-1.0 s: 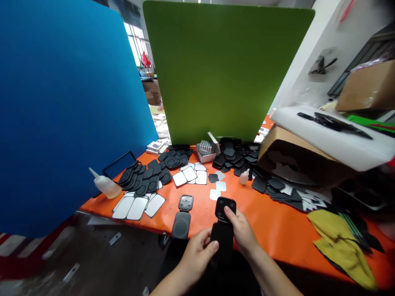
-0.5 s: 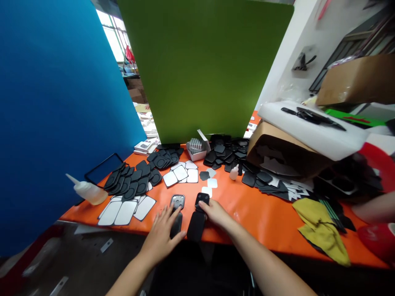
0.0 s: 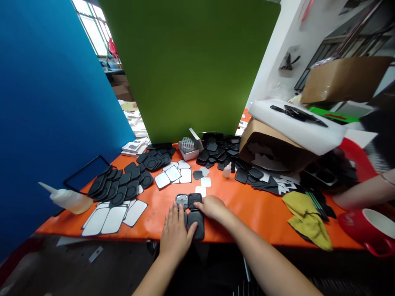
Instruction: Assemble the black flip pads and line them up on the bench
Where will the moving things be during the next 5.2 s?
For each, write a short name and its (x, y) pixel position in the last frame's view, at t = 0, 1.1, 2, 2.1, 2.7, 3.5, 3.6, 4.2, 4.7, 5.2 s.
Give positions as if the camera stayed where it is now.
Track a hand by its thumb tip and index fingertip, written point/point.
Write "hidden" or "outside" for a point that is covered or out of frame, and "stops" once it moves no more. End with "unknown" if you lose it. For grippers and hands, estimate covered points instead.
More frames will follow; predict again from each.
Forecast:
black flip pad with silver dots: (181, 214) (185, 213) (183, 215) (184, 215) (188, 223) (201, 227) (200, 228) (204, 229) (204, 232) (194, 236)
slim silver lighter: hidden (247, 259) (232, 247) (229, 250) (215, 233) (207, 228) (206, 228) (209, 227) (210, 226) (207, 229)
left hand: (193, 223)/(181, 206) (184, 212)/(180, 202) (189, 213)/(177, 211) (189, 213)/(178, 211) (194, 228)/(194, 219) (206, 242)/(204, 219) (205, 246)/(204, 220) (212, 244)/(209, 221) (206, 246)/(204, 222) (200, 233)/(198, 224)
right hand: (196, 203)/(201, 206) (251, 246)/(245, 254) (233, 247)/(229, 253) (231, 249)/(226, 250) (218, 234)/(211, 237) (204, 233)/(204, 236) (207, 230)/(205, 234) (203, 240)/(206, 246) (212, 228)/(210, 235) (208, 228)/(203, 240)

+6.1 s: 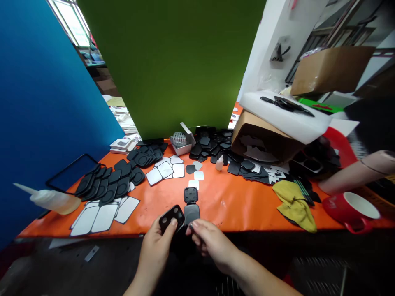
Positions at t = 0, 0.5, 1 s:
black flip pad with silver dots: (175, 230) (183, 246) hidden
slim silver lighter: (191, 227) (198, 226) (204, 225)
left hand: (178, 221)/(179, 218) (180, 254)/(189, 236) unknown
right hand: (194, 220)/(188, 233) (191, 227)/(189, 241) (206, 213)/(201, 228)

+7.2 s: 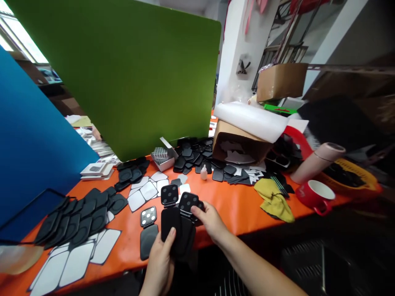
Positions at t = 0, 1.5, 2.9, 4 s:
black flip pad: (170, 215) (179, 218) (191, 228) (173, 219)
black flip pad: (186, 222) (197, 232) (206, 245) (190, 225)
black flip pad: hidden (208, 250) (215, 269) (203, 243)
left hand: (176, 228)/(176, 220) (182, 237)/(180, 223) (189, 247)/(188, 235) (179, 233)/(176, 224)
right hand: (194, 207)/(192, 208) (205, 205)/(199, 217) (196, 208)/(198, 208) (214, 223)/(206, 231)

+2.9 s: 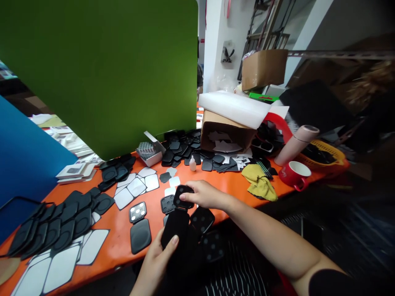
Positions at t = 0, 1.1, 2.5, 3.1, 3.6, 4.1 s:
black flip pad: (178, 216) (161, 210) (177, 205) (180, 206) (171, 206) (188, 207)
black flip pad: (195, 230) (178, 215) (192, 207) (195, 209) (206, 198) (205, 198)
black flip pad: (205, 251) (193, 229) (221, 195) (220, 190) stops
slim silver lighter: hidden (198, 200) (240, 181) (243, 186) stops
left hand: (177, 234)/(177, 224) (166, 223)/(164, 215) (186, 219)/(181, 209) (190, 220)/(184, 211) (178, 218)/(176, 211) (188, 224)/(183, 212)
right hand: (182, 197)/(185, 196) (202, 209)/(195, 218) (239, 181)/(238, 175) (217, 202)/(214, 191) (205, 193)/(206, 193) (205, 204)/(198, 198)

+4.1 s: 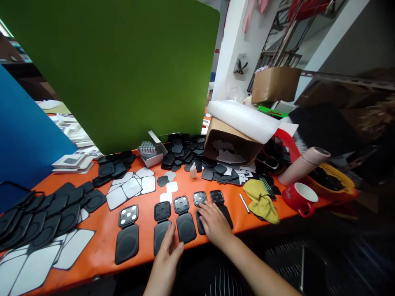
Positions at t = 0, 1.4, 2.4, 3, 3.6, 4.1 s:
black flip pad: (163, 226) (165, 229) (171, 223) (169, 223) stops
black flip pad with silver dots: (128, 234) (128, 234) (128, 228) (150, 225) stops
small white square sheet: (166, 198) (160, 187) stops
small white square sheet: (172, 187) (170, 181) (172, 179) stops
left hand: (181, 239)/(177, 224) (172, 251)/(174, 228) (149, 241)/(144, 221) (163, 242)/(162, 219) (165, 241)/(162, 217) (174, 238)/(175, 215)
right hand: (202, 218)/(195, 210) (162, 195)/(163, 185) (200, 224)/(198, 208) (165, 238)/(167, 208) (165, 237)/(168, 206) (184, 231)/(184, 208)

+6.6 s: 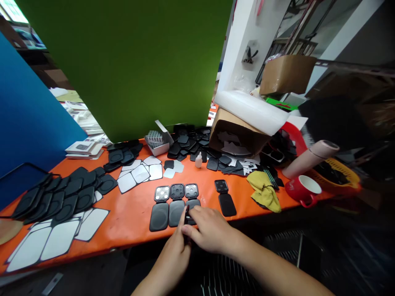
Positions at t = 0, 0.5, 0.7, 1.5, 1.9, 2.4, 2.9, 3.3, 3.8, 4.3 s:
black flip pad: (188, 217) (182, 221) (180, 219) (182, 227) (185, 237) (181, 231) (185, 228) (180, 232) (174, 229) (167, 227)
left hand: (189, 236)/(189, 212) (184, 237)/(182, 209) (182, 235)/(179, 210) (183, 235)/(183, 214) (187, 242)/(189, 226) (184, 229)/(185, 217) (182, 237)/(186, 219) (182, 233)/(182, 218) unknown
right hand: (184, 230)/(190, 225) (184, 226)/(186, 231) (178, 232)/(183, 233) (187, 219)/(186, 227) (187, 223)/(189, 234) (192, 222)/(192, 233) (192, 213)/(190, 226) (186, 225)/(184, 232) (181, 230)/(182, 230) (183, 218)/(183, 230)

